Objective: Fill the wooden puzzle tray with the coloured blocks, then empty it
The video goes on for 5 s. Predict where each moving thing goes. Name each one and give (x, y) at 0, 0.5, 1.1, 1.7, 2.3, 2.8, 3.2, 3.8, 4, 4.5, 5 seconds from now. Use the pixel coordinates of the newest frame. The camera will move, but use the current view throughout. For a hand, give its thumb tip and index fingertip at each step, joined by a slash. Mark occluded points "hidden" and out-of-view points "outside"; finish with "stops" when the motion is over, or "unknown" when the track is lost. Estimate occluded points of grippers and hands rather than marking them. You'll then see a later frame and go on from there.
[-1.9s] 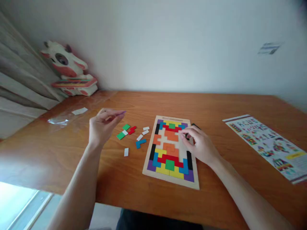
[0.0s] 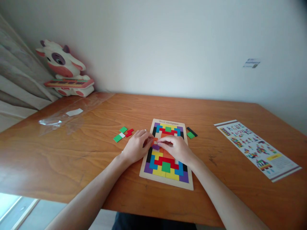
left hand: (152, 140)/(154, 140) (153, 142)/(156, 142) (152, 143)/(156, 142) (156, 147)/(159, 144) (162, 159)/(163, 152) (152, 140)/(153, 138) (136, 133)/(134, 130) (129, 136)/(131, 131) (130, 136)/(133, 132) (134, 138)/(135, 130) (133, 135)/(137, 132)
right hand: (158, 144)/(155, 143) (159, 145)/(156, 145) (175, 154)/(171, 150) (171, 156)/(167, 150) (169, 156)/(166, 149) (170, 141)/(168, 140) (178, 135)/(175, 132) (182, 131)/(179, 127) (182, 131)/(180, 127) (179, 134)/(176, 130) (179, 133)/(175, 129)

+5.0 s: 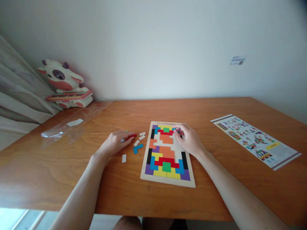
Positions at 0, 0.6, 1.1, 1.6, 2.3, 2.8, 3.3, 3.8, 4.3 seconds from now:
red zigzag block: (131, 136) (154, 129) (158, 137) (157, 143) stops
left hand: (132, 138)/(135, 135) (153, 130)/(156, 128) (155, 139)/(159, 135) (156, 142)/(158, 140) (155, 142)/(159, 142) (154, 143)/(161, 142) (153, 143)/(159, 142) (154, 143)/(158, 143) (135, 129)/(138, 125)
right hand: (176, 131)/(172, 128) (162, 125)/(161, 126) (161, 137)/(158, 135) (160, 140)/(158, 142) (162, 142)/(162, 141) (165, 141)/(165, 137) (169, 142)/(168, 138) (168, 142)/(166, 139) (169, 128)/(168, 129)

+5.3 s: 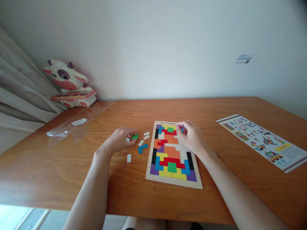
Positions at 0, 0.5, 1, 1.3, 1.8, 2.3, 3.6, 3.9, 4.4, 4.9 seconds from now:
left hand: (134, 139)/(136, 136) (141, 145)/(148, 136) (135, 133)/(140, 132) (134, 136)/(131, 137) (137, 151)/(141, 145) (136, 151)/(138, 149) (143, 140)/(143, 138) (142, 139)/(144, 139) (145, 136)/(146, 136) (158, 139)/(160, 140)
right hand: (178, 127)/(176, 127) (177, 128)/(175, 128) (177, 127)/(176, 128) (181, 125)/(179, 125) (196, 117)/(194, 117) (205, 116)/(204, 116) (195, 117)/(193, 117) (193, 118)/(191, 118) (191, 119)/(190, 118) (180, 125)/(179, 125)

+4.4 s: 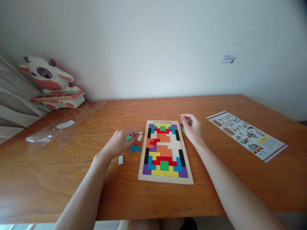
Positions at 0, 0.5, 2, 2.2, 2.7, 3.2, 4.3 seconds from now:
left hand: (136, 136)/(138, 136) (150, 139)/(153, 140) (155, 146)/(158, 145) (155, 146)/(157, 145) (145, 140)/(149, 139) (140, 141)/(145, 140) (140, 136)/(143, 135)
right hand: (182, 117)/(181, 117) (172, 123)/(171, 123) (163, 142)/(167, 137) (164, 142)/(166, 137) (163, 141)/(164, 136) (164, 136)/(165, 134) (168, 130)/(167, 129)

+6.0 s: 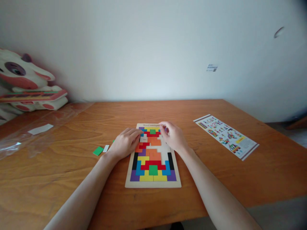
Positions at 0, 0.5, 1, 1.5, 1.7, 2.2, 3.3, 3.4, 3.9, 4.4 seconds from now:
orange L-shaped block: (152, 140) (152, 140) (152, 140) (152, 140) (152, 140) (154, 140) (154, 140) (154, 140) (151, 139) (138, 134)
left hand: (139, 137)/(144, 134) (92, 121)/(98, 123) (115, 124)/(116, 129) (122, 124)/(123, 130) (127, 128)/(127, 133) (131, 133)/(130, 135) (147, 150)/(150, 149) (146, 150)/(150, 149) (149, 145)/(150, 137) (137, 132)/(136, 135)
right hand: (162, 128)/(159, 126) (172, 123)/(172, 124) (172, 123)/(172, 123) (158, 136)/(155, 135) (151, 146)/(147, 141) (155, 144)/(152, 142) (157, 146)/(158, 138) (157, 147)/(158, 139) (152, 143)/(154, 142) (156, 143)/(160, 139)

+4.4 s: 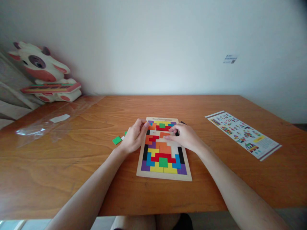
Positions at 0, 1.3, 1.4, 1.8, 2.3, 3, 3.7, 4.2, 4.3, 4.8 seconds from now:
orange L-shaped block: (148, 126) (152, 126) (147, 121) (146, 123) (148, 126) (147, 125) (112, 104) (115, 108) (117, 109) (125, 110)
orange L-shaped block: (164, 135) (159, 128) (154, 121) (151, 125) (152, 128) (150, 127) (115, 107) (118, 111) (119, 111) (128, 114)
left hand: (149, 124)/(147, 127) (156, 128)/(155, 128) (150, 123)/(148, 124) (147, 123)/(145, 128) (147, 127)/(144, 132) (146, 125)/(143, 131) (112, 108)/(115, 110) (114, 112)/(116, 112) (116, 112)/(118, 112) (123, 111)/(126, 116)
right hand: (166, 137)/(170, 133) (163, 129)/(165, 127) (169, 123)/(170, 123) (163, 134)/(155, 127) (160, 137)/(155, 132) (159, 138)/(152, 134) (159, 140)/(153, 136) (161, 136)/(157, 136) (161, 135)/(158, 135) (167, 129)/(161, 127)

